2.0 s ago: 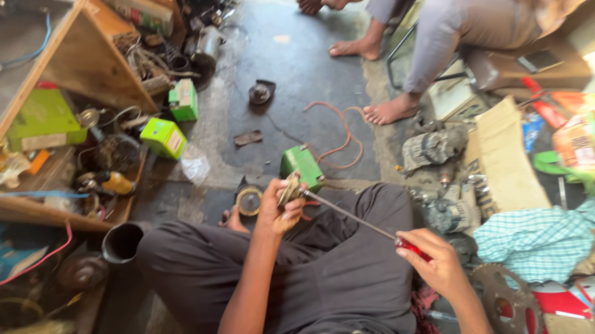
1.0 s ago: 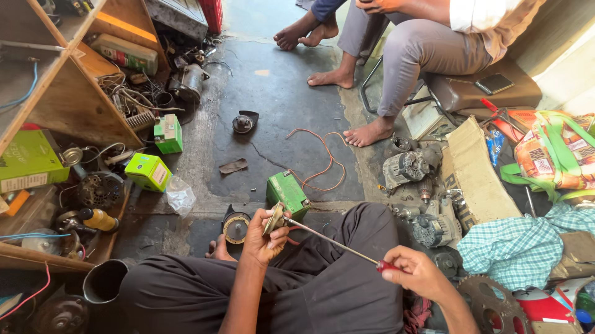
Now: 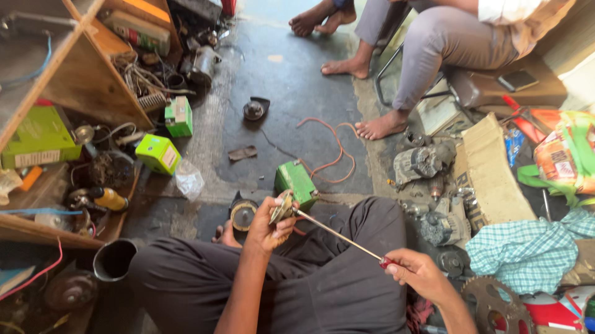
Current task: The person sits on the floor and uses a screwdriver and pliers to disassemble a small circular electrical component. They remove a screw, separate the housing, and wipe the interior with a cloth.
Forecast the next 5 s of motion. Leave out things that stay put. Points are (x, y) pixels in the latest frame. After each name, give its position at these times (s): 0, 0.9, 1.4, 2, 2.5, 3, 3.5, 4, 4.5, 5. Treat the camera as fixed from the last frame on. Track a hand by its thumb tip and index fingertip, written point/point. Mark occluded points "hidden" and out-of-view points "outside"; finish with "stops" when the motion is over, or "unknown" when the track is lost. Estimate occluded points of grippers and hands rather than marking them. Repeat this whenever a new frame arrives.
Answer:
right hand: (392, 268)/(387, 261) (390, 254)/(383, 253) (389, 258)/(379, 259) (383, 272)/(383, 261) (388, 275)/(389, 265) (387, 275)/(386, 264) (387, 269)/(383, 264) (384, 274)/(380, 272) (385, 264)/(378, 263) (386, 259)/(378, 266)

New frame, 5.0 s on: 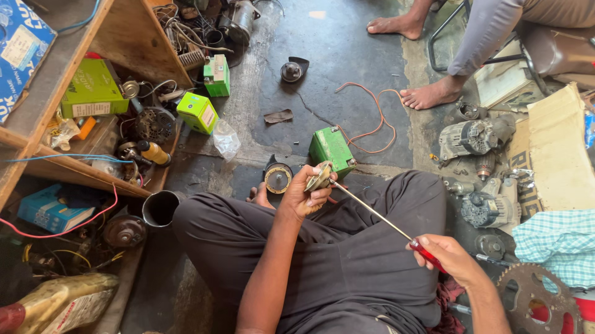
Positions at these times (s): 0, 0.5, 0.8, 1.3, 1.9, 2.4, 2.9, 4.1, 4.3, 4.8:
round metal horn component: (320, 177) (337, 173) (397, 193) (392, 195) (376, 189) (360, 180) (311, 177) (349, 184) (354, 186) (344, 178)
long red-handled screwdriver: (387, 221) (388, 211) (399, 213) (418, 218) (415, 215) (410, 210) (378, 208) (401, 219) (404, 221) (403, 212)
left hand: (316, 170)/(328, 166) (335, 165)/(345, 156) (406, 188)/(413, 159) (402, 188)/(405, 170) (385, 187)/(389, 163) (363, 176)/(373, 157) (307, 169)/(321, 172) (352, 183)/(355, 173) (358, 186)/(360, 172) (344, 175)/(349, 168)
right hand: (422, 240)/(412, 247) (417, 244)/(411, 229) (411, 227)/(409, 207) (415, 228)/(411, 209) (420, 230)/(413, 215) (433, 230)/(428, 216) (403, 224)/(402, 219) (416, 243)/(409, 241) (416, 241)/(408, 240) (427, 236)/(421, 234)

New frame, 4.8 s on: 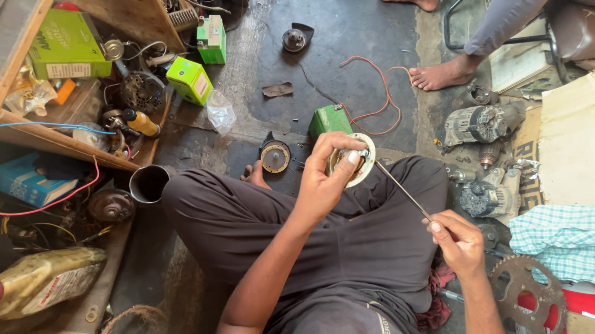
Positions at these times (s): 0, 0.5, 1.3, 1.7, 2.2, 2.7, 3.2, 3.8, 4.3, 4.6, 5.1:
round metal horn component: (353, 160) (322, 160) (314, 158) (313, 166) stops
long red-handled screwdriver: (410, 197) (396, 200) (372, 223) (367, 228) (363, 227) (363, 225) (362, 225) (369, 226) (363, 228) stops
left hand: (354, 156)/(360, 149) (319, 150)/(324, 149) (308, 145)/(315, 148) (311, 154)/(316, 156) stops
right hand: (433, 223)/(427, 220) (428, 224)/(432, 224) (394, 246)/(384, 242) (381, 264)/(382, 257) (380, 269)/(380, 255) (380, 267)/(389, 256) (382, 271)/(386, 262) (392, 269)/(402, 260) (384, 278)/(388, 267) (391, 268)/(382, 269) (390, 267)/(376, 268)

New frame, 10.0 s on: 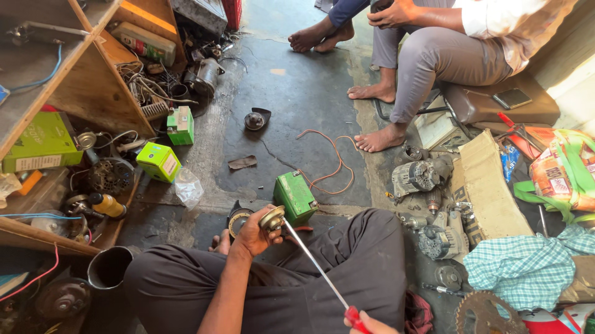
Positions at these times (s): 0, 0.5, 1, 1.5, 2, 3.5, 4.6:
round metal horn component: (272, 219) (271, 219) (277, 219) (273, 219) (271, 219) (258, 217) (300, 225)
long red-handled screwdriver: (325, 276) (326, 276) (324, 274) (324, 274) (321, 275) (318, 315) (322, 294)
left hand: (268, 206)/(275, 211) (267, 206)/(274, 211) (272, 208)/(280, 213) (271, 208)/(276, 213) (270, 207)/(276, 212) (257, 206)/(264, 210) (298, 222)/(296, 204)
right hand: (359, 313)/(347, 317) (361, 314)/(347, 315) (351, 303)/(341, 309) (357, 310)/(346, 309) (353, 320)/(347, 313) (349, 324)/(347, 321) (322, 242)/(325, 218)

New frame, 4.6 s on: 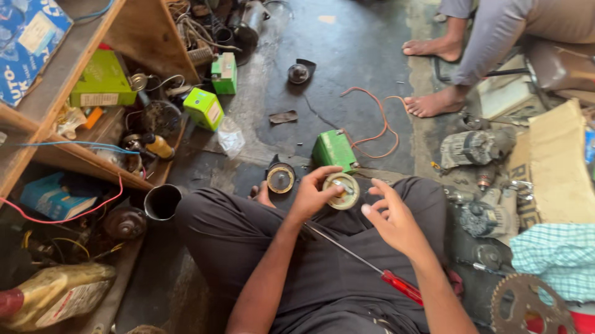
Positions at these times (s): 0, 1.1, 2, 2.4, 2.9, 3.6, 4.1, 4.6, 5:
round metal horn component: (341, 191) (276, 171) (299, 178) (330, 183) (333, 186) (334, 187) stops
left hand: (340, 187)/(339, 169) (277, 163)/(275, 155) (288, 171)/(297, 159) (316, 178)/(327, 161) (321, 185)/(330, 166) (325, 185)/(334, 166) stops
right hand: (366, 210)/(370, 186) (334, 194)/(332, 189) (323, 185)/(321, 181) (333, 175)/(335, 169) (333, 180)/(334, 173) (336, 180)/(337, 177) stops

